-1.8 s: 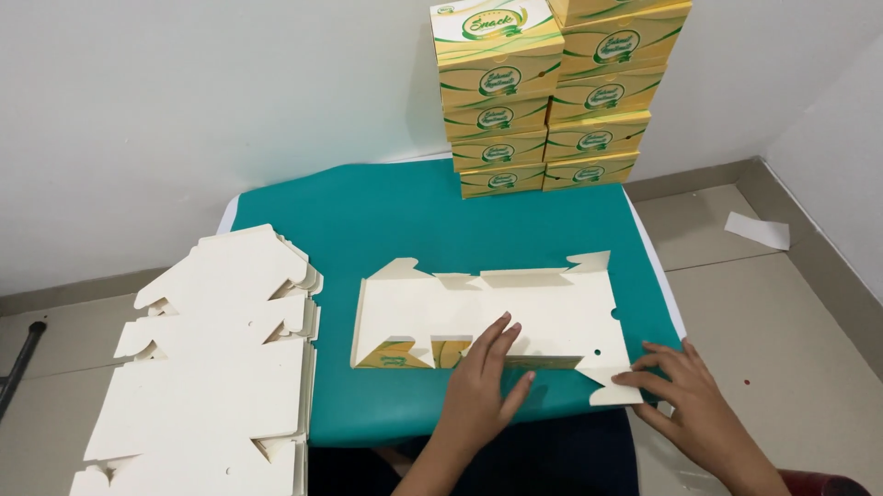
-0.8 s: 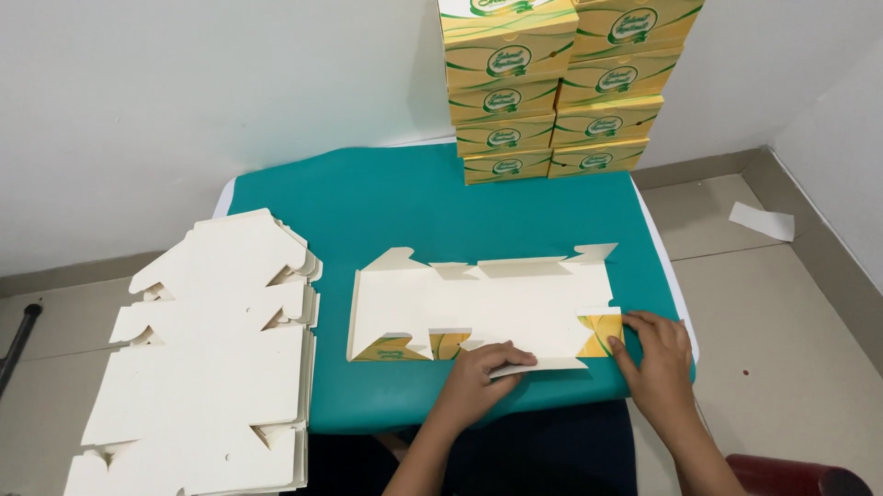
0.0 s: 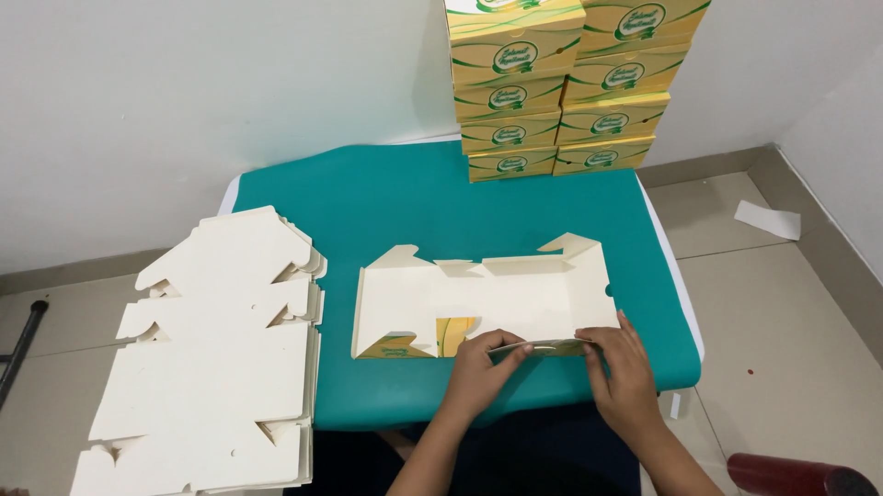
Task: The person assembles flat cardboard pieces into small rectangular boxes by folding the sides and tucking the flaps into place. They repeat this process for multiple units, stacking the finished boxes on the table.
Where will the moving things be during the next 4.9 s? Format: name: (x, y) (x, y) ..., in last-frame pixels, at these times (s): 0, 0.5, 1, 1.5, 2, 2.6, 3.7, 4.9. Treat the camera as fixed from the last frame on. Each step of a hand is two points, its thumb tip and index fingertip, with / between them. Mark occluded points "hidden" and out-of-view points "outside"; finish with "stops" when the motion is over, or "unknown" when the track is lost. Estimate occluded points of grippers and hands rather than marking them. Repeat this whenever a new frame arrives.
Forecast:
left hand: (529, 346)/(526, 351) (529, 352)/(528, 356) (490, 368)/(490, 350) (447, 366)/(452, 347) (503, 351)/(513, 332) (512, 345)/(519, 330) (530, 351)/(534, 342) (531, 404)/(503, 350)
right hand: (586, 348)/(578, 336) (557, 350)/(549, 343) (543, 353)/(541, 342) (533, 352)/(541, 351) (534, 353)/(542, 352) (536, 356)/(540, 349) (540, 354)/(543, 349) (536, 359)/(529, 336)

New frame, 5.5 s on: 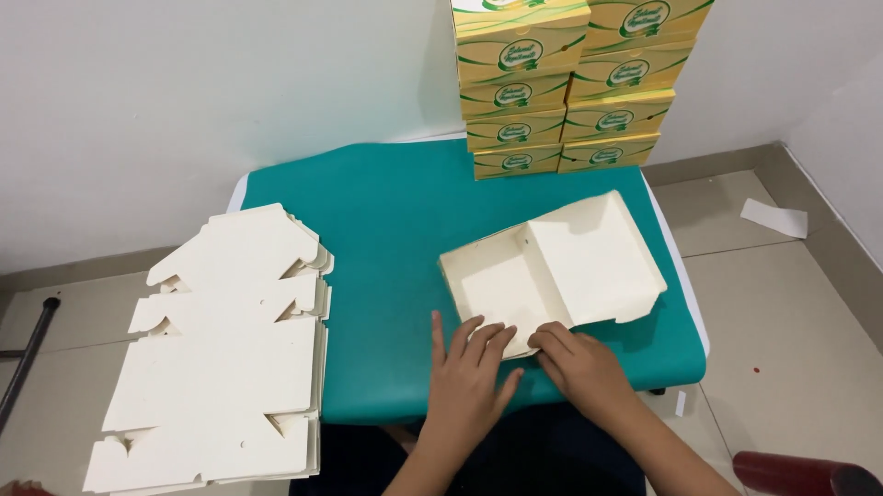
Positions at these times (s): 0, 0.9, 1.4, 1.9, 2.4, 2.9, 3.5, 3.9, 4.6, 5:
yellow and white cardboard snack box: (549, 273) (545, 268) (547, 268) (546, 266) (542, 268) (543, 267) (533, 268) (540, 268) (536, 293) (535, 297)
left hand: (520, 368)/(513, 331) (514, 341)/(507, 341) (512, 341)/(507, 338) (510, 335)/(500, 337) (486, 331)/(482, 327) (524, 344)/(512, 297) (439, 283)/(441, 263) (464, 223)/(475, 224) (491, 284)/(472, 237) (492, 298)/(475, 244)
right hand: (541, 353)/(532, 346) (541, 335)/(534, 321) (536, 336)/(525, 320) (530, 340)/(509, 313) (531, 340)/(509, 312) (528, 344)/(517, 311) (579, 295)/(572, 291) (633, 200)/(603, 213) (589, 284)/(591, 234) (584, 290)/(585, 236)

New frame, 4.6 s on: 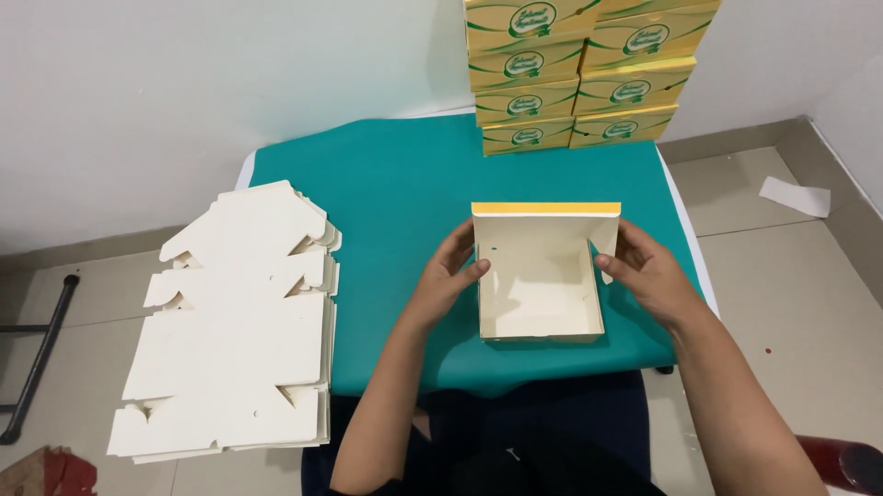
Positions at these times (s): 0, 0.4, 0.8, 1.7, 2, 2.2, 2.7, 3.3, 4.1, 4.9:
yellow and white cardboard snack box: (542, 273) (542, 277) (541, 280) (542, 283) (541, 286) (540, 285) (538, 287) (547, 77) outside hidden
flat cardboard snack box blank: (235, 317) (235, 317) (235, 317) (235, 317) (235, 317) (235, 317) (235, 317) (235, 317) (235, 317) (254, 299)
left hand: (496, 264)/(478, 216) (498, 278)/(481, 224) (497, 286)/(483, 228) (515, 343)/(488, 246) (501, 338)/(510, 300) (500, 336)/(515, 310) (500, 336)/(497, 302) (525, 227)/(457, 131) outside (215, 405)/(200, 375)
right hand: (597, 264)/(601, 213) (592, 270)/(594, 215) (586, 274)/(587, 221) (586, 330)/(576, 255) (587, 328)/(573, 292) (587, 335)/(570, 302) (598, 333)/(586, 290) (636, 136)/(665, 85) outside (336, 407)/(317, 355)

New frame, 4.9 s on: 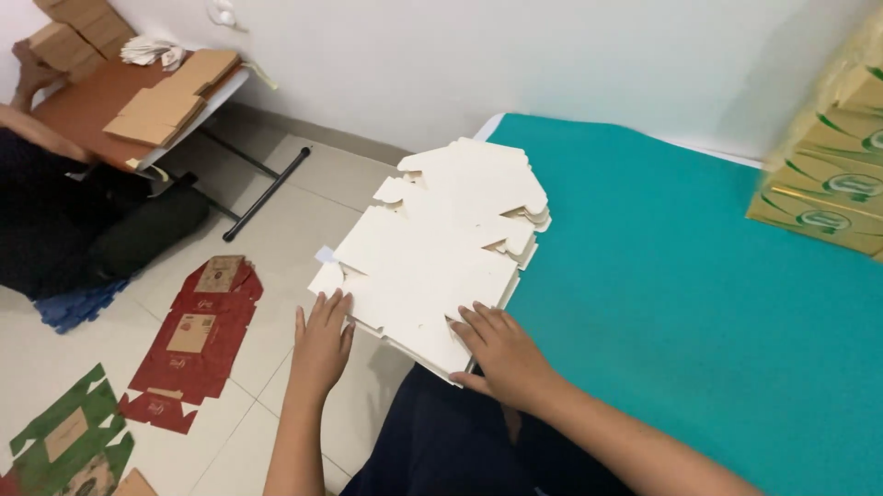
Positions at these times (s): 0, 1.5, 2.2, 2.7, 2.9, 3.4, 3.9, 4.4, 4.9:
flat cardboard snack box blank: (435, 255) (609, 320) (667, 316) stops
left hand: (353, 327)/(351, 297) (488, 378)/(501, 374) (635, 480)/(646, 411) (621, 476)/(642, 407) (617, 474)/(641, 407) (582, 438)/(595, 388) (625, 446)/(643, 425) (622, 461)/(636, 389) (625, 449)/(618, 388)
right hand: (453, 378)/(454, 325) (682, 469)/(665, 436) (740, 421)/(742, 394) (677, 436)/(673, 409) (647, 432)/(640, 411) (678, 440)/(663, 402) (677, 435)/(670, 408) (643, 428)/(639, 397) (657, 412)/(657, 387)

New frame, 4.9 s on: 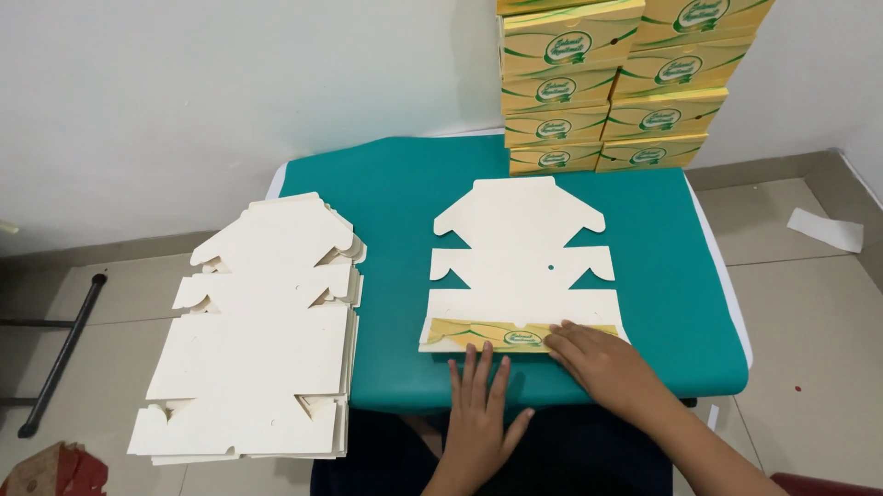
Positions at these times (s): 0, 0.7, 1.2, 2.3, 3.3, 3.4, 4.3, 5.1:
flat cardboard snack box blank: (523, 276) (541, 303) (538, 298) (537, 299) (549, 303) (550, 300) (544, 279) (545, 280)
left hand: (534, 409)/(507, 358) (569, 415)/(552, 352) (569, 414)/(553, 350) (515, 403)/(497, 352) (473, 348)/(432, 310) (474, 343)/(430, 309) (571, 401)/(542, 347) (543, 391)/(513, 347)
right hand: (553, 361)/(547, 338) (573, 304)/(562, 297) (570, 327)/(564, 305) (579, 369)/(577, 360) (613, 356)/(620, 326) (611, 343)/(621, 313) (545, 359)/(542, 340) (548, 366)/(541, 347)

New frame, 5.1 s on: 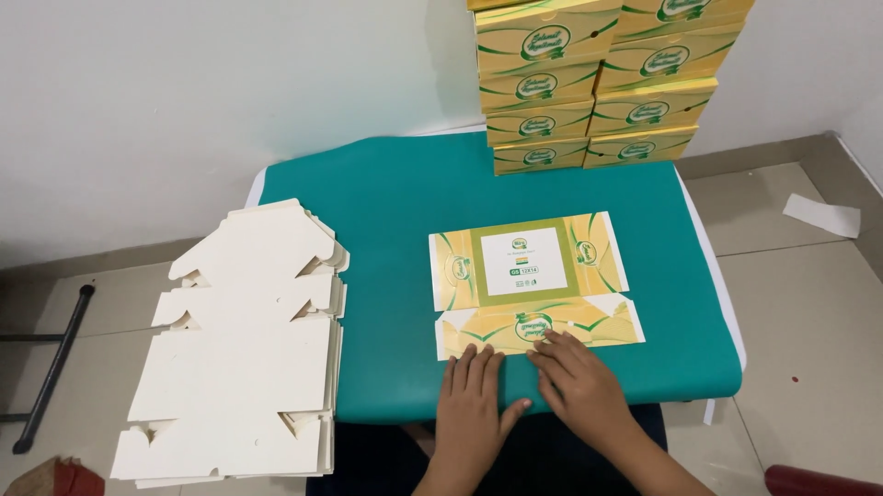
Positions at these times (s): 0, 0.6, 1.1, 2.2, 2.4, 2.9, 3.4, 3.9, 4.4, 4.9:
flat cardboard snack box blank: (531, 284) (533, 278) (554, 279) (529, 292) (528, 289) (530, 290) (530, 290) (532, 291) (529, 286) (528, 285)
left hand: (531, 399)/(500, 354) (460, 373)/(450, 355) (461, 373)/(450, 350) (402, 370)/(412, 351) (397, 354)/(399, 345) (407, 352)/(405, 337) (433, 356)/(418, 336) (429, 373)/(433, 335) (466, 373)/(420, 329) (477, 385)/(445, 334)
right hand: (536, 373)/(528, 355) (623, 253)/(647, 227) (642, 270)/(638, 259) (478, 402)/(474, 355) (449, 407)/(440, 358) (423, 389)/(427, 336) (435, 385)/(430, 341) (464, 403)/(449, 351) (505, 312)/(498, 280) (477, 360)/(464, 340)

